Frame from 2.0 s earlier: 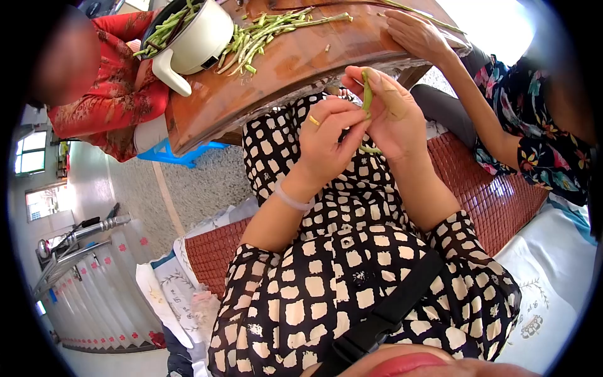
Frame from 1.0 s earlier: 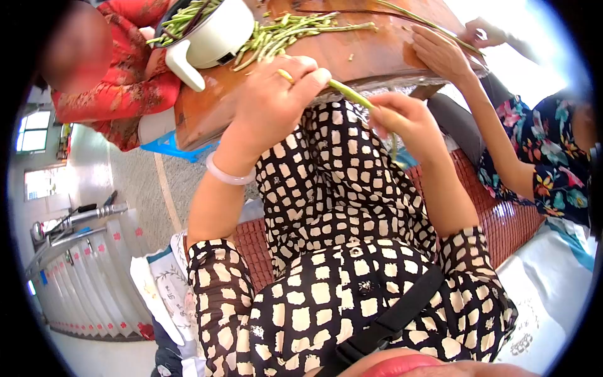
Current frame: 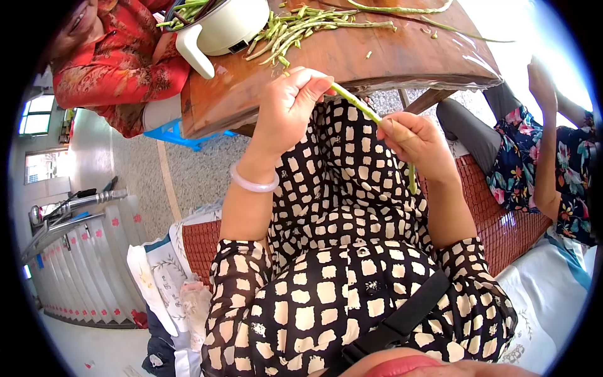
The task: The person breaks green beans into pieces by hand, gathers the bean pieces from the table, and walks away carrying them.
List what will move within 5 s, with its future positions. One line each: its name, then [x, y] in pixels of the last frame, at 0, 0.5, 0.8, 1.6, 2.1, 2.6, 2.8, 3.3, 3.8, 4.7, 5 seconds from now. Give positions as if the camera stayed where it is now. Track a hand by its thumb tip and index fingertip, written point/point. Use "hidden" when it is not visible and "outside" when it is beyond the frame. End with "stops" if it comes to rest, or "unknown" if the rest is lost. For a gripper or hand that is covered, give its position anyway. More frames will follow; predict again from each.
long green bean: [375, 117] [371, 114] [391, 117] [409, 118] [424, 180] [422, 191] [452, 139] [419, 147] [413, 141] [413, 183] [430, 134]
left hand: [326, 80]/[329, 83] [292, 60]/[303, 60] [362, 102]/[366, 119] [370, 130]/[375, 147] [351, 103]/[361, 114] [379, 101]/[386, 117] [405, 149]/[399, 163] [381, 114]/[385, 119] [396, 146]/[398, 157] [386, 120]/[391, 132] [403, 141]/[395, 142]
right hand: [385, 123]/[381, 139] [378, 121]/[373, 122] [376, 127]/[378, 116] [439, 114]/[421, 102] [401, 155]/[403, 144] [403, 169]/[411, 156] [475, 132]/[464, 131] [434, 136]/[422, 137] [438, 122]/[422, 125] [399, 160]/[402, 149] [441, 129]/[429, 130]

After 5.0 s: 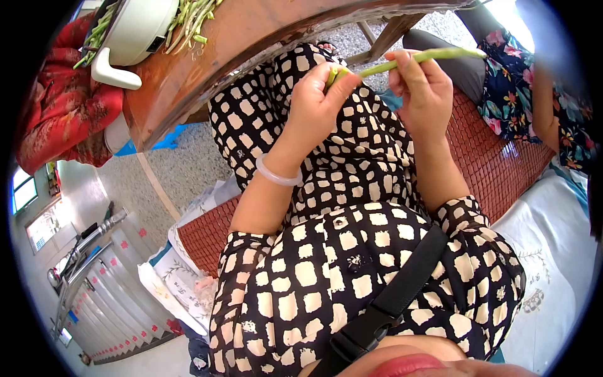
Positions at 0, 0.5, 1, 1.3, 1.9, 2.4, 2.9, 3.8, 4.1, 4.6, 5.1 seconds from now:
long green bean: [391, 65] [386, 65] [397, 87] [393, 66] [389, 89] [357, 67] [364, 84] [324, 112] [324, 112] [316, 95] [307, 91]
left hand: [358, 80]/[351, 84] [349, 76]/[343, 76] [330, 64]/[338, 72] [347, 94]/[352, 87] [291, 63]/[304, 61] [327, 79]/[330, 79] [355, 110]/[343, 101] [281, 66]/[293, 69] [323, 84]/[320, 82] [336, 101]/[334, 88] [328, 87]/[329, 84]
right hand: [403, 55]/[388, 60] [402, 49]/[391, 58] [389, 84]/[389, 81] [410, 54]/[400, 59] [371, 82]/[369, 98] [389, 45]/[374, 49] [389, 46]/[384, 55] [354, 83]/[357, 91] [337, 85]/[334, 97] [363, 64]/[359, 66] [338, 77]/[342, 81]

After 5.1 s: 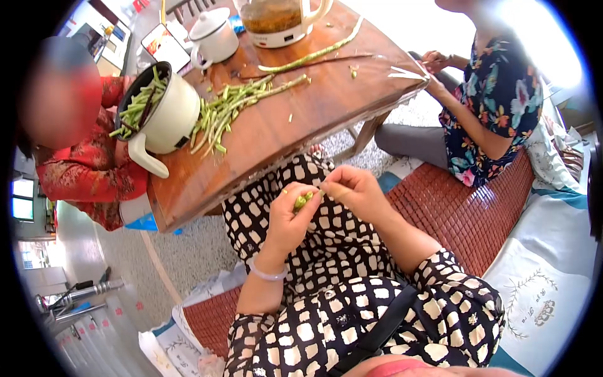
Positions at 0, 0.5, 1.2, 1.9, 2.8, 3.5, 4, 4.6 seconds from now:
long green bean: [303, 200] [294, 199] [296, 207] [182, 172] hidden hidden hidden hidden
long pale green bean: [318, 54] [318, 54] [318, 54] [318, 54] [323, 48] [369, 78] [369, 149] [343, 135]
left hand: [318, 196]/[318, 193] [305, 190]/[306, 187] [302, 201]/[300, 193] [155, 149]/[168, 140] [264, 59]/[264, 55] [314, 99]/[324, 83] [302, 202]/[306, 193] [315, 178]/[315, 170]
right hand: [324, 187]/[327, 189] [318, 178]/[316, 181] [309, 197]/[314, 193] [281, 136]/[281, 129] [285, 102]/[286, 100] [394, 126]/[405, 108] [323, 206]/[324, 197] [336, 150]/[324, 146]

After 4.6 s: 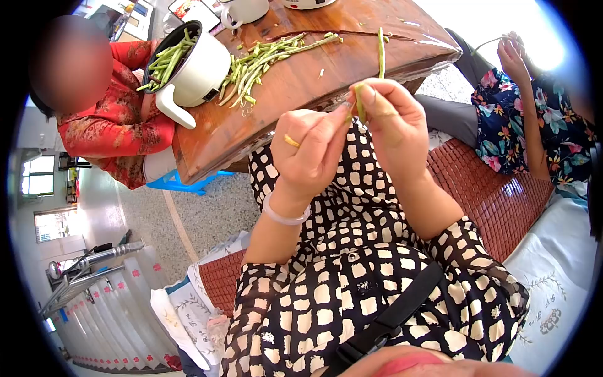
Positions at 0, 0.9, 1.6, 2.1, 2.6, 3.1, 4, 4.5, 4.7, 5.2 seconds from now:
long pale green bean: [375, 85] [366, 68] [375, 80] [361, 151] [352, 154] [348, 151] [353, 124] [349, 133] [336, 140] [335, 133]
left hand: [346, 121]/[346, 109] [339, 62]/[355, 74] [288, 83]/[292, 58] [258, 83]/[274, 87] [321, 114]/[318, 110] [332, 127]/[325, 124] [268, 87]/[250, 99] [322, 135]/[338, 129] [322, 139]/[333, 132] [314, 135]/[312, 129]
right hand: [369, 90]/[357, 87] [324, 25]/[295, 28] [348, 81]/[337, 58] [335, 136]/[334, 132] [343, 135]/[333, 143] [348, 122]/[330, 124] [361, 67]/[343, 67] [346, 81]/[327, 80] [329, 102]/[305, 103] [346, 137]/[343, 129]

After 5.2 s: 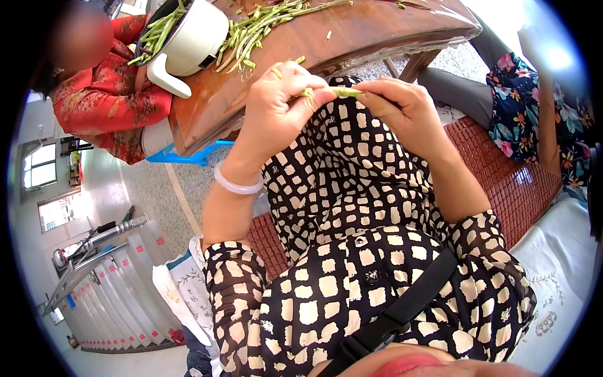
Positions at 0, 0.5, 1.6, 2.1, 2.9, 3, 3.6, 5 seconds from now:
long pale green bean: [351, 92] [360, 83] [371, 101] [376, 113] [375, 114] [377, 112] [382, 109] [347, 112]
left hand: [326, 94]/[325, 88] [337, 75]/[336, 75] [343, 101]/[347, 91] [227, 71]/[242, 64] [359, 113]/[354, 109] [356, 114]/[352, 109] [243, 42]/[239, 38] [341, 109]/[348, 106]
right hand: [363, 98]/[359, 90] [369, 97]/[366, 85] [382, 104]/[383, 95] [372, 104]/[362, 102] [386, 68]/[365, 70] [388, 65]/[368, 66] [394, 59]/[375, 58] [368, 103]/[360, 104]

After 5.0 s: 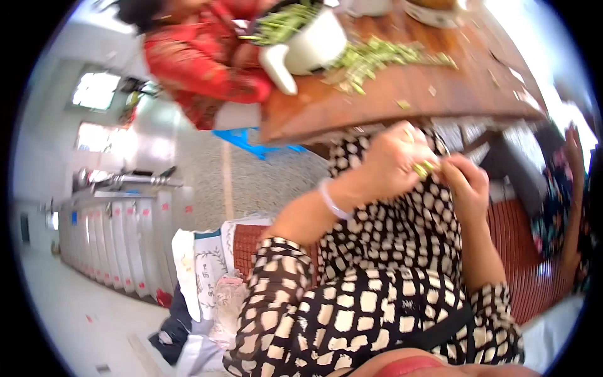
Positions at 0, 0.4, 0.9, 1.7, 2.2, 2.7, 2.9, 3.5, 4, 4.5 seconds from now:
long pale green bean: [429, 169] [411, 149] [434, 172] [463, 158] [475, 152] [442, 165] [434, 160] [434, 157] [423, 140] [335, 81]
left hand: [427, 166]/[433, 165] [413, 121]/[422, 128] [429, 166]/[424, 158] [431, 176]/[431, 176] [423, 101]/[427, 95] [453, 169]/[460, 164] [440, 163]/[440, 155] [450, 167]/[442, 159] [439, 127]/[434, 130] [319, 49]/[332, 56]
right hand: [446, 166]/[439, 165] [425, 169]/[420, 170] [443, 160]/[436, 164] [477, 128]/[466, 127] [488, 130]/[482, 128] [459, 139]/[441, 140] [458, 160]/[451, 156] [460, 162]/[454, 161] [462, 147]/[453, 147] [429, 77]/[430, 62]

